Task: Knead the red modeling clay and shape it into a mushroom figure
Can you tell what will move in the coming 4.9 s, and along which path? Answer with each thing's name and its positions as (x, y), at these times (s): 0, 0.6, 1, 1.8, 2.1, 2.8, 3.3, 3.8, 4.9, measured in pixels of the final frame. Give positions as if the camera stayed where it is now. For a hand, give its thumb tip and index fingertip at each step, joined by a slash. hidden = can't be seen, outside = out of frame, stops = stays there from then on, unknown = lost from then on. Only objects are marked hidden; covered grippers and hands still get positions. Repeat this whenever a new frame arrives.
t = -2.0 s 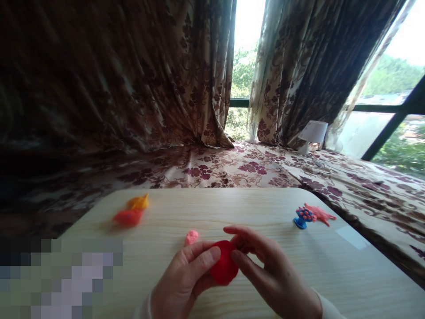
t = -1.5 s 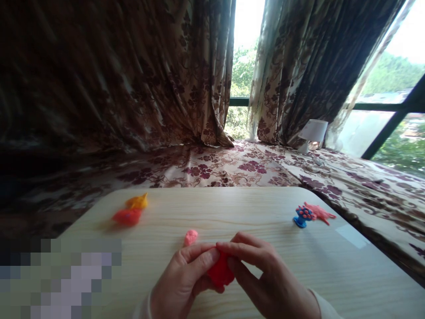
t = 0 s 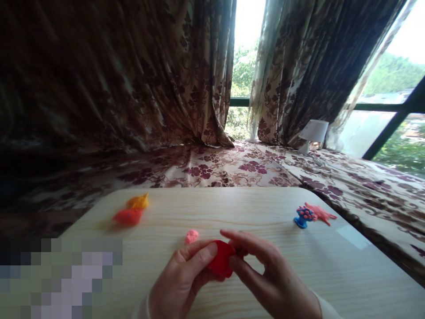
red clay mushroom cap: (221, 259) (222, 264) (220, 262) (221, 265) (222, 258) (223, 266) (224, 257) (222, 251) (223, 247)
left hand: (220, 246)/(227, 247) (223, 251)/(230, 248) (222, 249)/(229, 247) (224, 250)/(231, 247) (220, 247)/(228, 242) (223, 250)/(231, 247) (218, 246)/(223, 245) (214, 238)/(224, 240) (214, 236)/(213, 224)
right hand: (233, 260)/(219, 238) (231, 258)/(214, 251) (232, 256)/(223, 238) (230, 257)/(221, 246) (232, 256)/(223, 235) (231, 258)/(215, 249) (234, 245)/(224, 244) (236, 241)/(226, 230) (234, 240)/(227, 228)

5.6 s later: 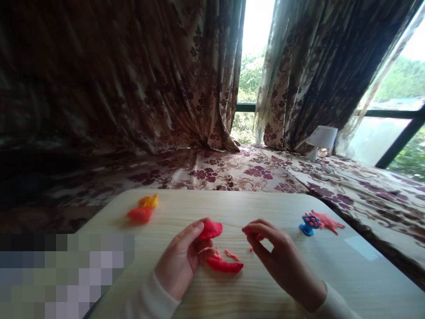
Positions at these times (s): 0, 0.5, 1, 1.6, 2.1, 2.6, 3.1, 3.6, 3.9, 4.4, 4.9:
red clay mushroom cap: (210, 229) (197, 226) (212, 283) (209, 285) stops
elongated red clay piece: (224, 266) (223, 263) (241, 238) (246, 230) (236, 237) (224, 228) (184, 218) (206, 225) (185, 219) (198, 234) (201, 243)
pink clay lump: (198, 237) (198, 237) (198, 237) (198, 237) (198, 237) (198, 237) (198, 237) (198, 237) (198, 237) (207, 235) (210, 244)
left hand: (205, 226)/(209, 219) (198, 218)/(194, 217) (216, 276)/(219, 270) (243, 213)/(245, 227) (235, 222)/(239, 248) (222, 219)/(227, 220) (188, 197)/(185, 211) (202, 209)/(210, 209) (199, 218)/(197, 216) (209, 239)/(210, 240) (206, 249)/(215, 243)
right hand: (249, 235)/(242, 236) (230, 265)/(227, 272) (245, 231)/(235, 236) (250, 227)/(245, 228) (244, 237)/(239, 235) (243, 245)/(236, 239) (246, 245)/(236, 239) (245, 244)/(235, 236) (245, 245)/(234, 240) (238, 254)/(230, 256) (222, 251)/(219, 255)

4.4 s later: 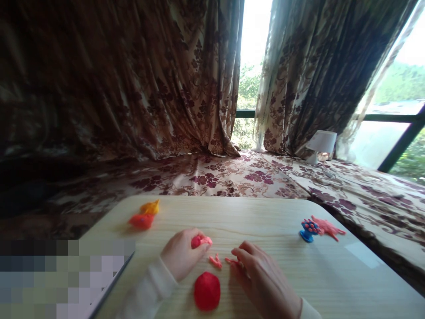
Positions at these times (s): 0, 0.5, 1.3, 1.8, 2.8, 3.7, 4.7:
elongated red clay piece: (197, 240) (200, 250) (200, 241) hidden hidden hidden hidden
pink clay lump: (207, 241) (209, 251) (215, 255) (237, 230) (221, 239) (254, 234) (247, 244)
left hand: (209, 245)/(210, 247) (206, 255)/(215, 250) (202, 245)/(207, 243) (208, 237)/(212, 234) (224, 248)/(224, 231) (216, 228)/(217, 227) (214, 229)/(215, 226)
right hand: (236, 261)/(229, 263) (221, 258)/(218, 262) (218, 260)/(217, 270) (238, 225)/(232, 221) (253, 253)/(250, 258) (249, 233)/(247, 242) (242, 237)/(244, 243)

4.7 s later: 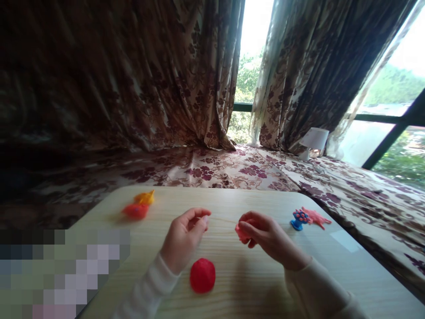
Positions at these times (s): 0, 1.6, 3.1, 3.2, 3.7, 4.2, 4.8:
pink clay lump: (242, 232) hidden hidden (243, 242) (248, 240) (237, 231) (234, 237)
left hand: (210, 219)/(211, 216) (197, 210)/(198, 206) (206, 218)/(208, 216) stops
right hand: (237, 226)/(239, 232) (232, 218)/(231, 223) (240, 212)/(250, 242) (232, 216)/(235, 236) (242, 213)/(245, 238) (229, 230)/(229, 228) (235, 220)/(229, 230)

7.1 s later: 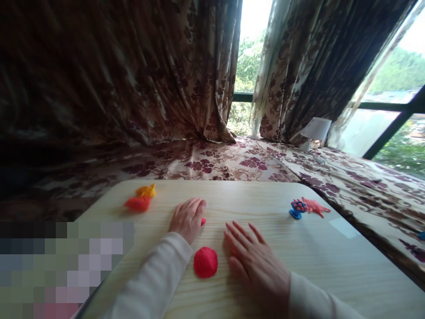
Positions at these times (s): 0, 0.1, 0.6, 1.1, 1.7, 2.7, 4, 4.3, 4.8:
pink clay lump: hidden hidden (243, 211) (236, 225) (236, 222) (238, 230) stops
left hand: (205, 206)/(204, 201) (205, 206)/(204, 202) (204, 201)/(207, 199) (223, 218)/(229, 219) (229, 228)/(232, 215) (241, 222)/(250, 224) (239, 220)/(251, 230) (242, 225)/(245, 223) (237, 220)/(247, 230)
right hand: (232, 260)/(222, 236) (230, 227)/(225, 216) (240, 213)/(236, 208) (237, 227)/(228, 224) (236, 223)/(233, 213) (238, 242)/(232, 212) (238, 241)/(233, 217) (238, 240)/(236, 206) (237, 240)/(233, 215)

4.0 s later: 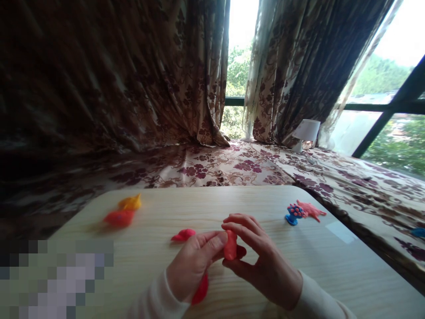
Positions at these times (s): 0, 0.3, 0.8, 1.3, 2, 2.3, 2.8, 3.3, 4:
red clay mushroom cap: (199, 288) (199, 288) (199, 288) (199, 288) (199, 288) (199, 288) (192, 284) (223, 214) (221, 223)
pink clay lump: (230, 245) (231, 240) (230, 243) (226, 234) (229, 236) (232, 229) (231, 237) (238, 225) (231, 235)
left hand: (228, 233)/(241, 244) (232, 239)/(236, 236) (227, 233)/(238, 244) (228, 229)/(232, 229) (228, 234)/(230, 227) (204, 258)/(211, 236) (187, 301)/(205, 272) (223, 207)/(226, 207) (220, 218)/(220, 211)
right hand: (228, 257)/(221, 230) (229, 256)/(225, 217) (227, 256)/(221, 228) (232, 245)/(229, 235) (231, 245)/(226, 231) (233, 232)/(226, 229) (233, 232)/(227, 238) (242, 222)/(230, 226) (231, 230)/(223, 236)

